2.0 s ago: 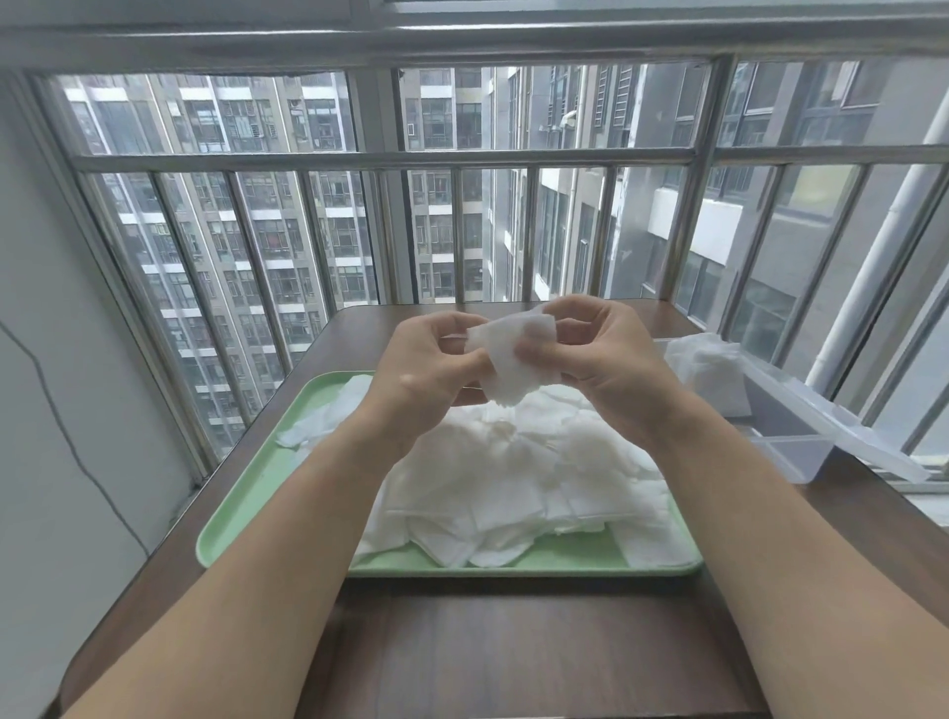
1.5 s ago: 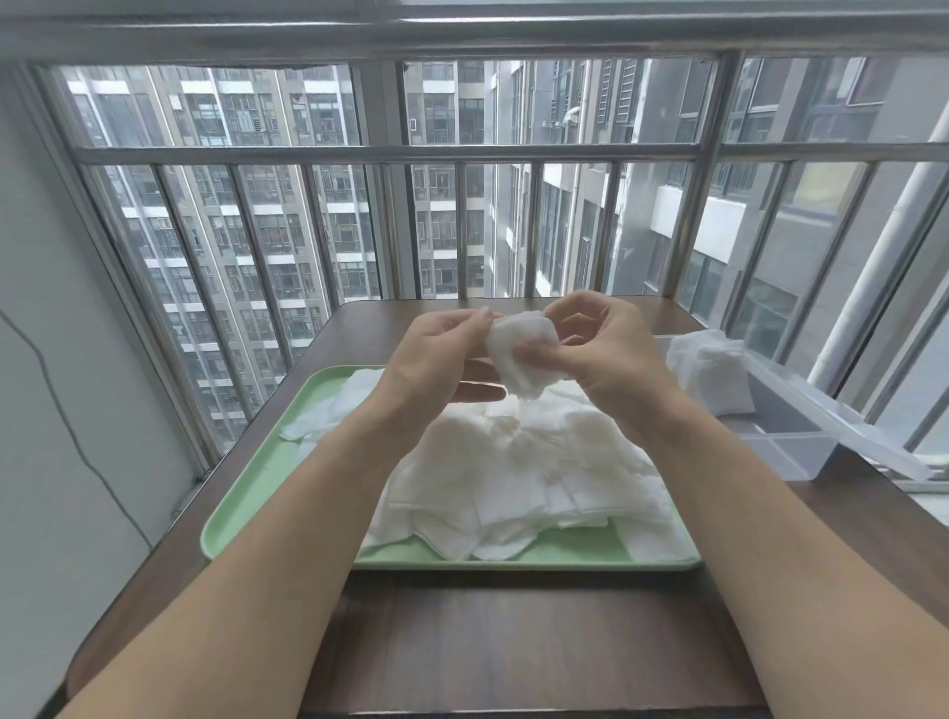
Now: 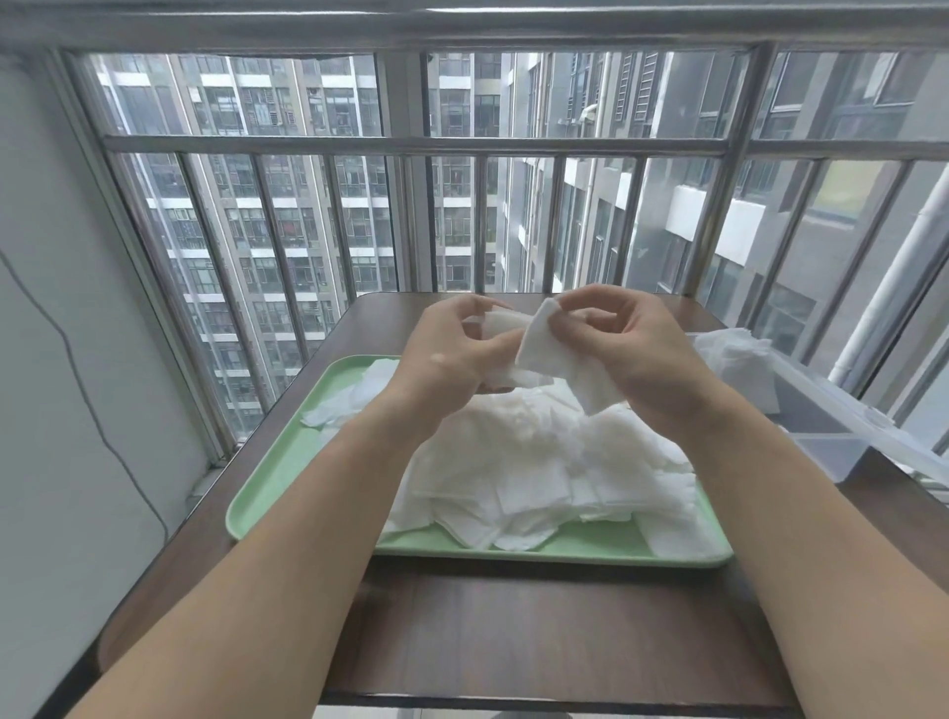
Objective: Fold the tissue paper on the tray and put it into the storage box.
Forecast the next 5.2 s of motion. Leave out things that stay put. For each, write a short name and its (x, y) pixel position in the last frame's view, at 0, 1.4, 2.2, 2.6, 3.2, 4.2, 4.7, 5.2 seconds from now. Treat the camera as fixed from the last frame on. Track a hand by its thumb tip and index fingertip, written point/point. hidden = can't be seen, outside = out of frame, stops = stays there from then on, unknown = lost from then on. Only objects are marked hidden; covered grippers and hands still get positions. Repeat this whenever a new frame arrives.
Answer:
white folded tissue bunch: (546, 348) (559, 348) (539, 334) (679, 300) (767, 400) hidden hidden hidden
white folded tissue bunch: hidden hidden hidden hidden hidden hidden (677, 443) (631, 358)
left hand: (535, 335)/(515, 327) (554, 332)/(557, 320) (557, 339)/(543, 305) (573, 340)/(580, 331) (761, 407)/(730, 372) (621, 359)/(617, 363) (594, 359)/(596, 361) (647, 362)/(631, 336)
right hand: (552, 317)/(546, 314) (561, 317)/(570, 291) (542, 320)/(539, 289) (688, 271)/(683, 266) (762, 379)/(750, 371) (674, 426)/(644, 405) (671, 425)/(662, 431) (640, 340)/(636, 342)

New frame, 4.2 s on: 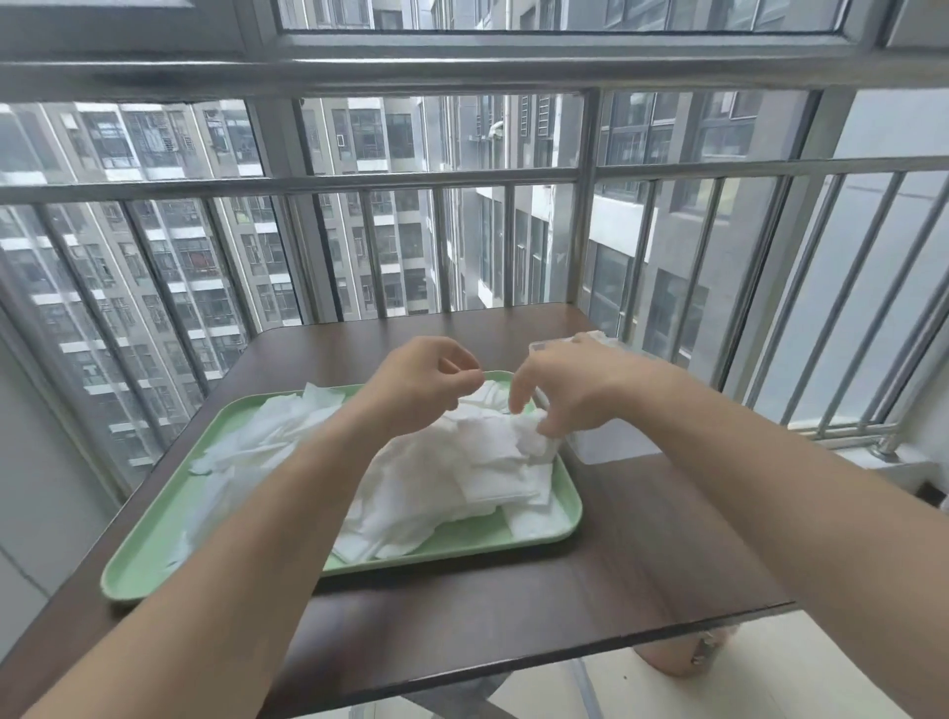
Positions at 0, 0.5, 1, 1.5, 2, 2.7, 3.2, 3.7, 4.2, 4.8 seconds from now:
white folded tissue bunch: hidden (537, 439) (479, 373) (399, 366) (370, 361) (406, 372) (427, 385) (412, 376) (409, 361) (421, 371)
left hand: (480, 373)/(479, 377) (455, 376)/(458, 378) (486, 376)/(478, 354) (401, 363)/(409, 356) (365, 356)/(378, 347) (404, 370)/(401, 362) (407, 369)/(428, 381) (385, 356)/(409, 354) (365, 333)/(378, 338) (419, 369)/(404, 359)
right hand: (532, 425)/(509, 410) (531, 424)/(525, 430) (484, 357)/(486, 358) (452, 446)/(439, 413) (441, 451)/(449, 441) (435, 380)/(431, 365) (426, 411)/(446, 401) (421, 398)/(444, 382) (445, 378)/(445, 372) (425, 383)/(428, 383)

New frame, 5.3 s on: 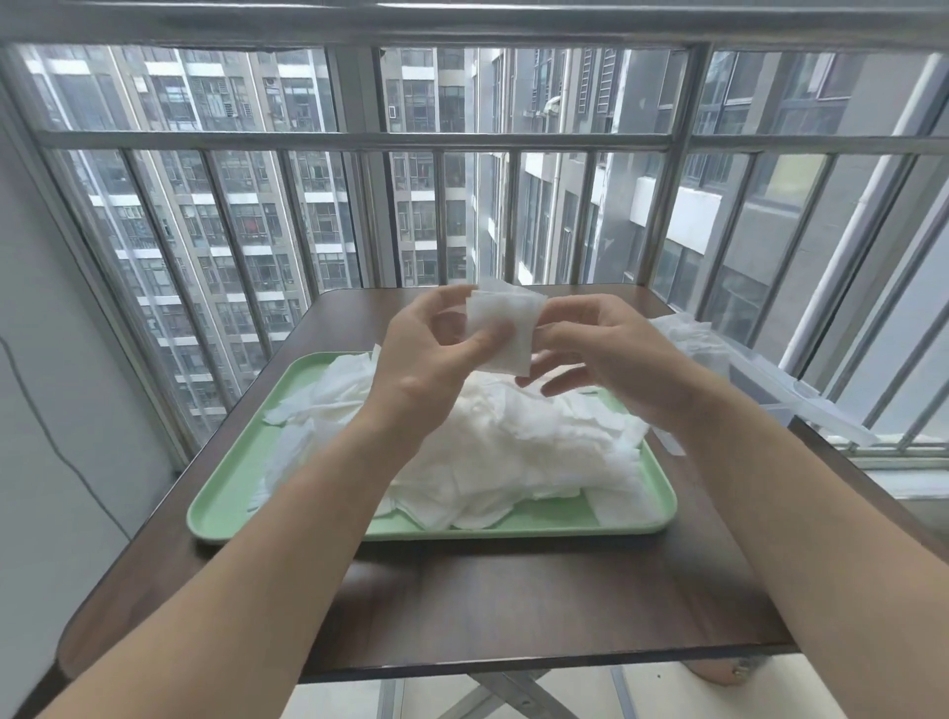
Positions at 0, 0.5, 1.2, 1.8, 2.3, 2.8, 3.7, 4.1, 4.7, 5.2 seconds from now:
white folded tissue bunch: (503, 326) (470, 325) (466, 332) (508, 369) (518, 355) (524, 352) (520, 346) (498, 339) (499, 331) (505, 334)
left hand: (510, 326)/(485, 296) (477, 322)/(458, 302) (461, 328)/(454, 320) (488, 347)/(521, 352) (483, 381)/(520, 342) (478, 380)/(515, 345) (504, 367)/(512, 348) (485, 341)/(484, 326) (488, 324)/(492, 323) (476, 319)/(512, 335)
right hand: (532, 342)/(508, 341) (516, 434)/(499, 392) (511, 331)/(504, 328) (505, 373)/(509, 357) (520, 352)/(529, 335) (545, 325)/(542, 330) (553, 313)/(555, 305) (517, 337)/(536, 356) (505, 320)/(510, 356) (502, 320)/(504, 364)

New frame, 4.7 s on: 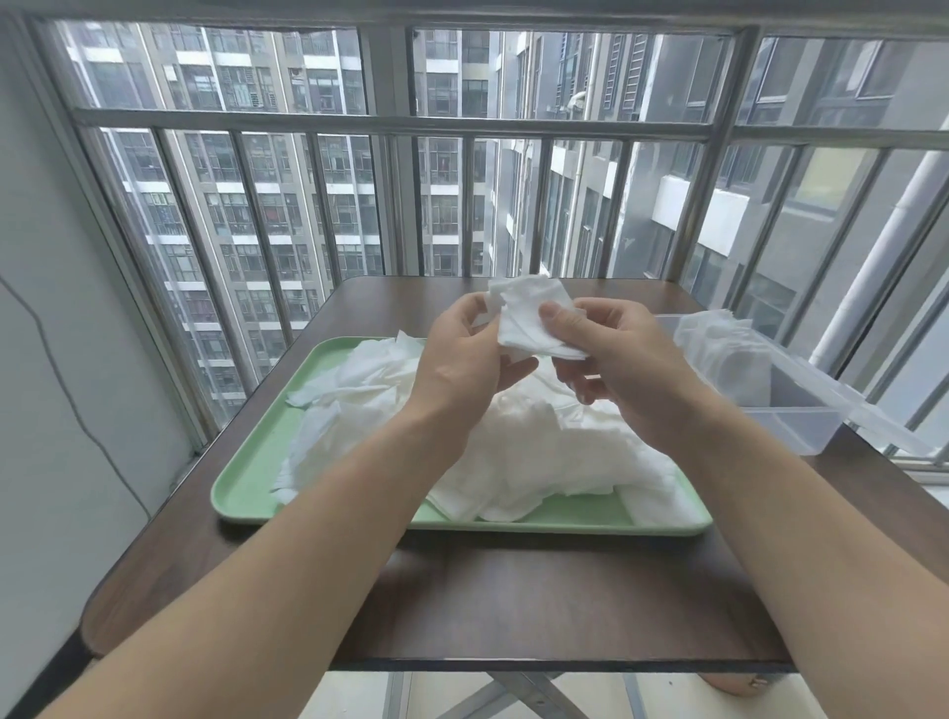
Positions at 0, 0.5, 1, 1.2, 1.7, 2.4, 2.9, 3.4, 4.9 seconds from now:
white folded tissue bunch: (534, 317) (539, 321) (492, 324) (500, 301) (537, 363) (494, 318) (496, 321) (538, 339) (567, 370)
left hand: (522, 310)/(525, 310) (509, 305)/(546, 323) (458, 278)/(459, 287) (465, 275)/(457, 281) (537, 313)/(546, 319) (488, 319)/(490, 287) (501, 310)/(483, 294) (529, 315)/(531, 313) (567, 353)/(547, 330)
right hand: (541, 306)/(544, 345) (538, 306)/(537, 353) (518, 355)/(522, 372) (560, 301)/(552, 303) (556, 358)/(546, 356) (521, 406)/(540, 396) (562, 335)/(555, 329) (553, 325)/(556, 326) (626, 366)/(608, 358)

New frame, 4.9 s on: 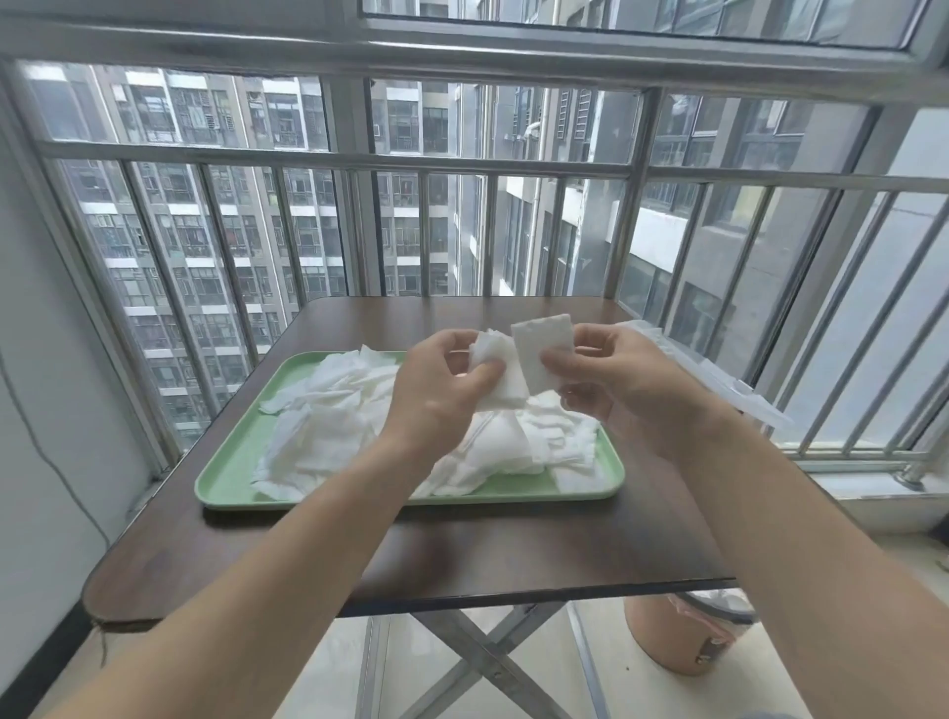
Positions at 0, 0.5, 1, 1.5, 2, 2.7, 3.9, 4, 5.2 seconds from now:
white folded tissue bunch: (500, 369) (513, 361) (571, 358) (668, 347) (673, 376) (665, 368) stops
white folded tissue bunch: hidden hidden hidden hidden hidden hidden (496, 352) (491, 324) (467, 331)
left hand: (501, 356)/(486, 339) (493, 339)/(515, 349) (562, 374)/(569, 335) (625, 360)/(605, 348) (652, 385)/(617, 363) (646, 383)/(615, 363) (457, 314)/(460, 309) (468, 311)/(457, 294) (451, 320)/(454, 320)
right hand: (542, 363)/(534, 360) (506, 357)/(532, 361) (568, 354)/(567, 312) (679, 333)/(664, 322) (673, 358)/(653, 353) (676, 344)/(650, 336) (505, 348)/(498, 343) (503, 325)/(496, 319) (483, 342)/(480, 332)

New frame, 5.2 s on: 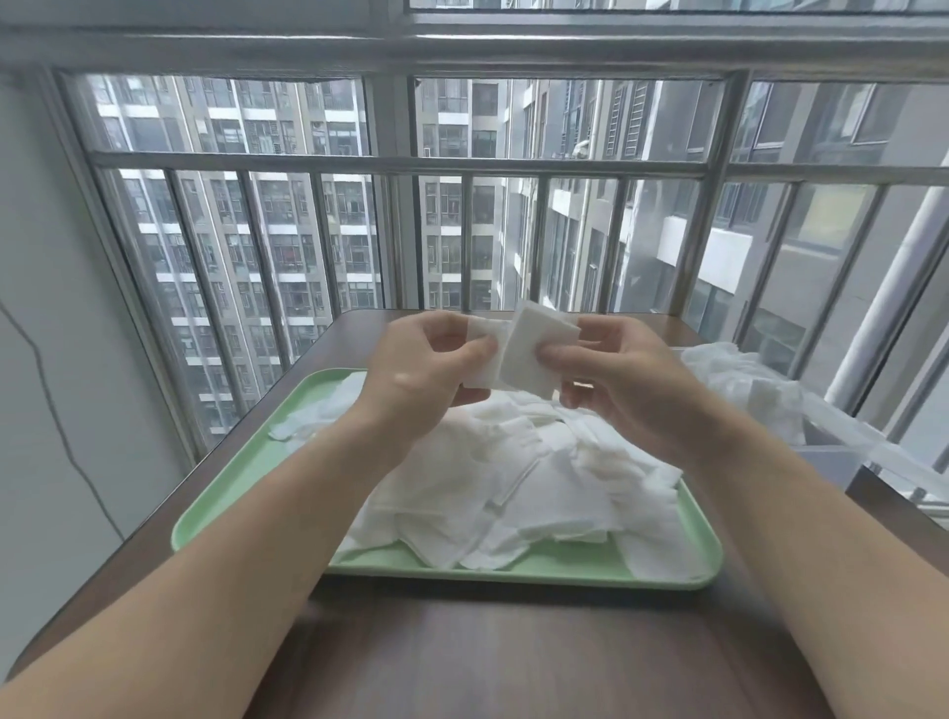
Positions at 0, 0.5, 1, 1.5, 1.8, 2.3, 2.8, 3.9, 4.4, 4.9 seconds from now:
white folded tissue bunch: (512, 351) (530, 359) (451, 331) (453, 329) (465, 320) (518, 339) (478, 323) (474, 340) (520, 356) (456, 319)
left hand: (492, 337)/(496, 337) (535, 360)/(533, 345) (439, 333)/(447, 311) (441, 336)/(448, 314) (454, 326)/(457, 303) (511, 330)/(524, 321) (474, 325)/(479, 311) (473, 343)/(477, 328) (503, 328)/(528, 343) (447, 322)/(454, 313)
right hand: (531, 366)/(529, 353) (521, 357)/(566, 378) (534, 385)/(525, 380) (537, 362)/(531, 375) (545, 304)/(546, 313) (531, 335)/(525, 340) (565, 308)/(565, 330) (543, 300)/(539, 301) (523, 336)/(530, 335) (526, 355)/(524, 358)

